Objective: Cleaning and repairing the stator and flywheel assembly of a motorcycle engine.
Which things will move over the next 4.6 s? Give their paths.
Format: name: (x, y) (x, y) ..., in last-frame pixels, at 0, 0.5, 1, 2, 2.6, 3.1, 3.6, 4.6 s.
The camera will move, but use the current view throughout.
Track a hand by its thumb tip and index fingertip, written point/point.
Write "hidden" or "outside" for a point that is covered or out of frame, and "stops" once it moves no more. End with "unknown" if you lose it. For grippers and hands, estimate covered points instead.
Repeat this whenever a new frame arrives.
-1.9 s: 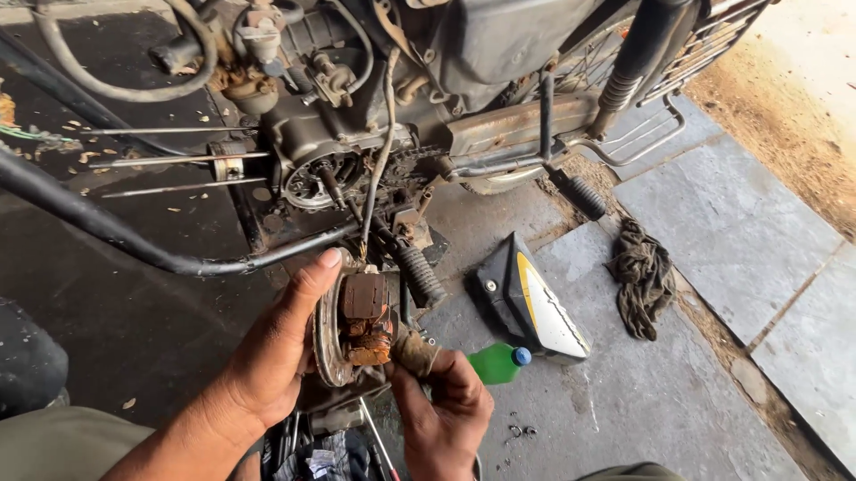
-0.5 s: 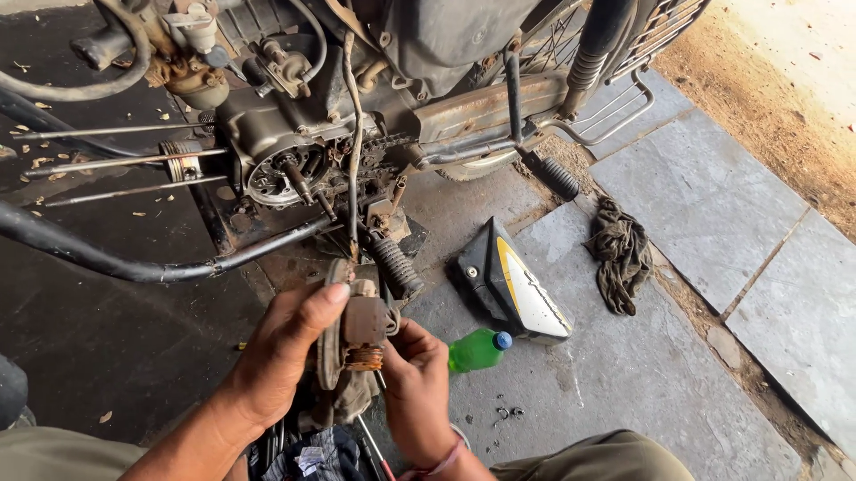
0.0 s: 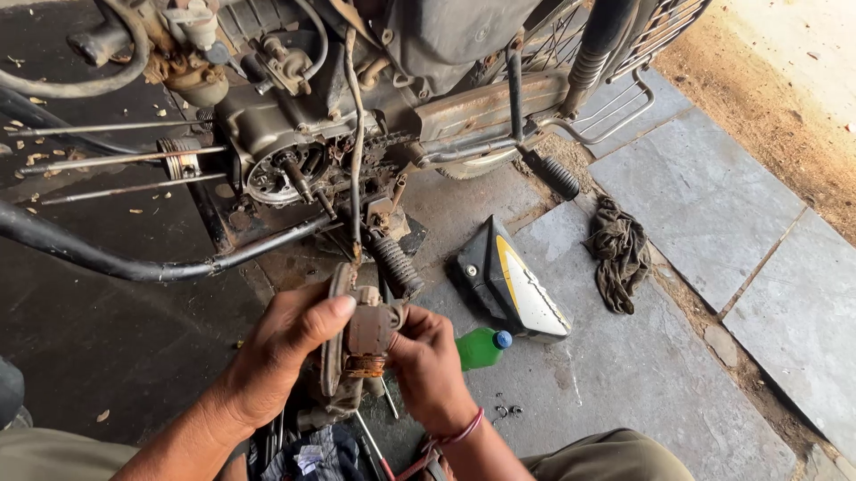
round stator plate with copper coils: (358, 333) (357, 329) (285, 318) (280, 316) (312, 311) (322, 313) (332, 316) (308, 321)
olive-khaki cleaning rag: (342, 397) (357, 394) (400, 340) (367, 361) (395, 340) (407, 333) (419, 327) (367, 402)
left hand: (337, 300)/(371, 315) (344, 303)/(375, 306) (232, 252)/(328, 275) (238, 243)/(307, 273) (258, 245)/(331, 274) (271, 253)/(339, 277) (279, 257)/(354, 284) (243, 254)/(329, 271)
right hand: (377, 325)/(375, 323) (388, 301)/(396, 307) (422, 314)/(401, 305) (384, 378)/(369, 336) (372, 371)/(386, 335) (384, 366)/(388, 346) (425, 325)/(425, 311) (374, 367)/(375, 330)

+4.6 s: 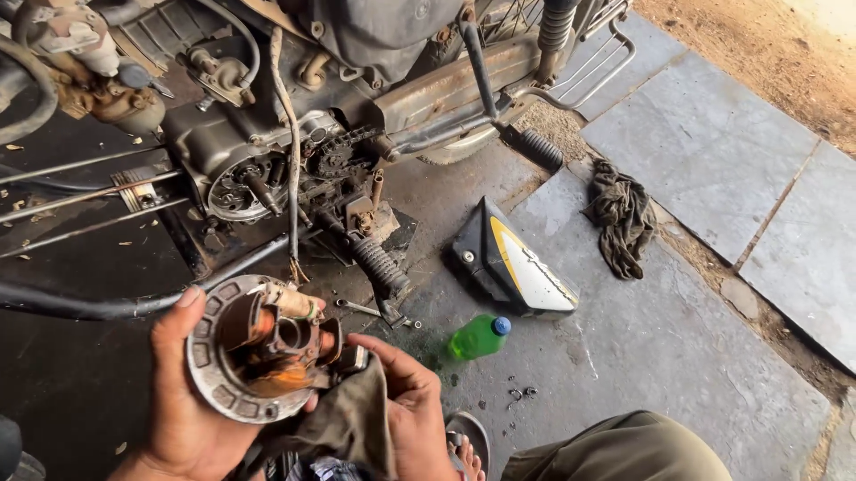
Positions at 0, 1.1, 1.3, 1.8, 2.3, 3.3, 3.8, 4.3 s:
round stator plate with copper coils: (267, 347) (287, 346) (283, 347) (273, 356) (212, 370) (258, 354) (304, 350) (345, 342)
olive-khaki cleaning rag: (348, 421) (359, 397) (362, 398) (370, 399) (370, 398) (402, 382) (383, 389) (398, 357)
left hand: (183, 289)/(288, 291) (210, 295)/(303, 298) (206, 303)/(300, 298) (201, 300)/(311, 305) (134, 295)/(298, 316) (199, 295)/(304, 297) (277, 297)/(328, 332) (321, 300)/(350, 323)
right hand: (350, 383)/(351, 344) (329, 384)/(375, 327) (336, 379)/(377, 329) (359, 366)/(361, 352) (394, 357)/(387, 354) (402, 365)/(384, 362) (359, 393)/(358, 373) (357, 350)/(357, 336)

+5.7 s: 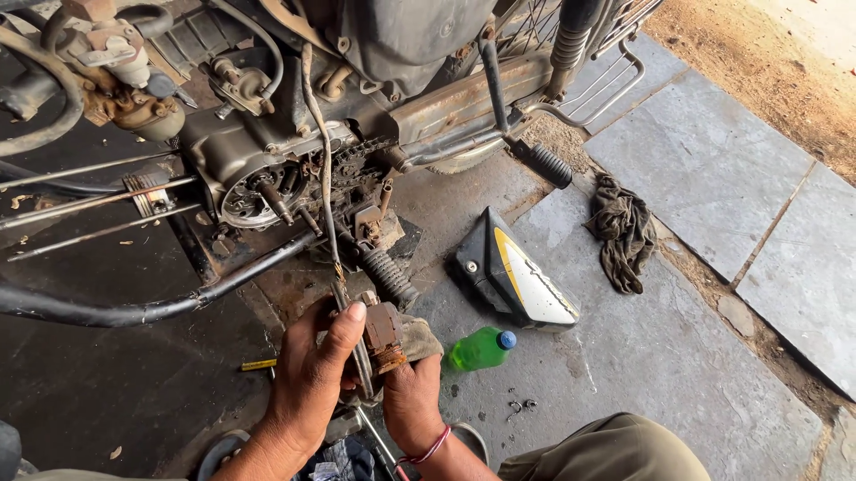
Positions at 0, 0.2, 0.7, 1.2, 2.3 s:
round stator plate with copper coils: (370, 338) (375, 345) (368, 355) (372, 345) (245, 359)
olive-khaki cleaning rag: (416, 339) (417, 341) (417, 352) (416, 347) (370, 397)
left hand: (353, 307)/(366, 321) (366, 315)/(371, 308) (368, 341)/(367, 316) (370, 334)/(363, 308) (209, 300)/(294, 321)
right hand: (378, 334)/(379, 327) (379, 336)/(386, 333) (373, 355)/(375, 335) (372, 341)/(377, 333) (361, 419)/(363, 362)

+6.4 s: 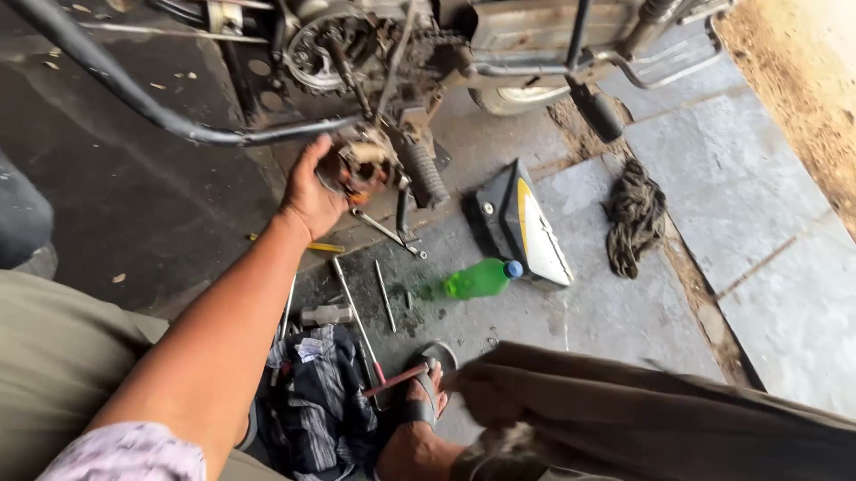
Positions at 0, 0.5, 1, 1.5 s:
round stator plate with copper coils: (358, 163) (363, 159) (360, 144) (360, 144)
left hand: (324, 135)/(364, 141) (329, 138)/(358, 145) (422, 212)/(409, 215) (642, 333)/(636, 341)

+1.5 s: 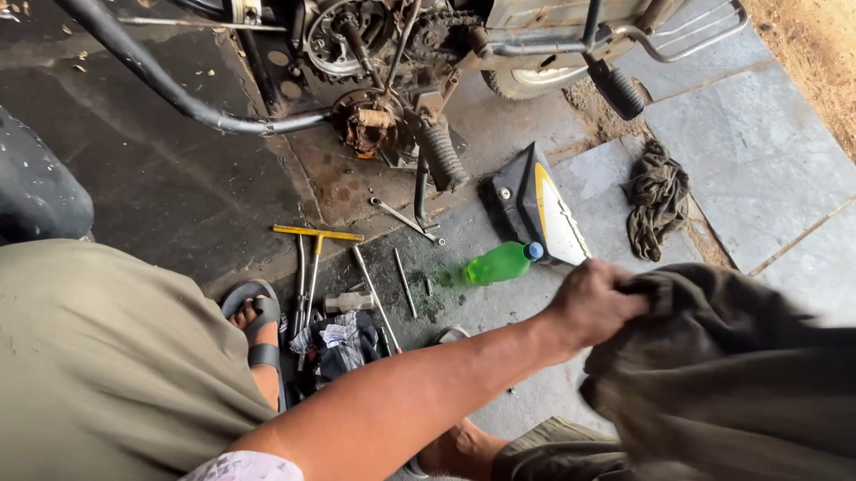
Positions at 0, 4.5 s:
olive-khaki cleaning rag: (722, 374) (557, 347)
right hand: (793, 405)/(811, 381) (576, 320)/(586, 293)

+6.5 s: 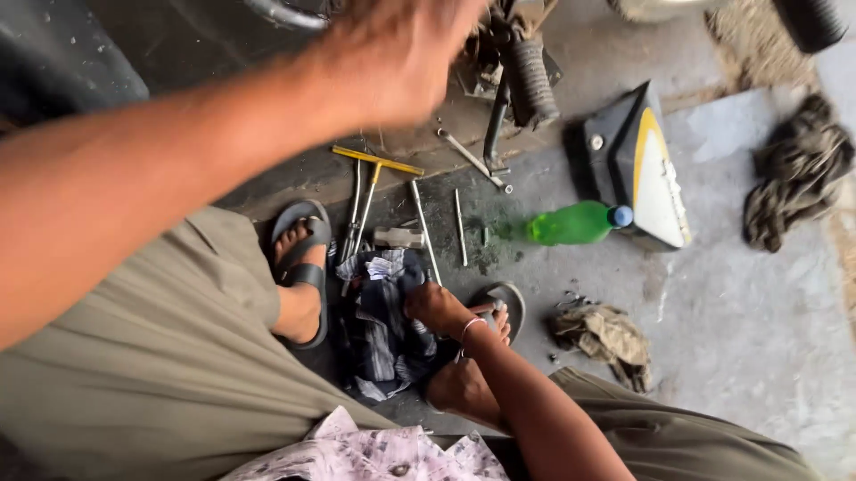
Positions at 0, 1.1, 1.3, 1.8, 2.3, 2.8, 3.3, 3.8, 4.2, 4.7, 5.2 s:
navy and grey striped cloth: (385, 323) (513, 253) (500, 282) (368, 393) (206, 282) (429, 352) (405, 330) (467, 334) (489, 323) (404, 345) (402, 325)
green plastic bottle with blue cap: (576, 223) (576, 223) (576, 223) (576, 223) (576, 223) (576, 223) (576, 223) (576, 223) (576, 223) (576, 223) (540, 239)
right hand: (407, 307)/(415, 302) (699, 319)/(689, 309) (658, 344)/(656, 331) (446, 413)/(450, 360) (452, 351)/(443, 306) (465, 334)/(427, 313) (431, 311)/(410, 295) (538, 283)/(513, 289) (574, 344)/(548, 306) (412, 351)/(414, 323) (541, 254)/(554, 213)

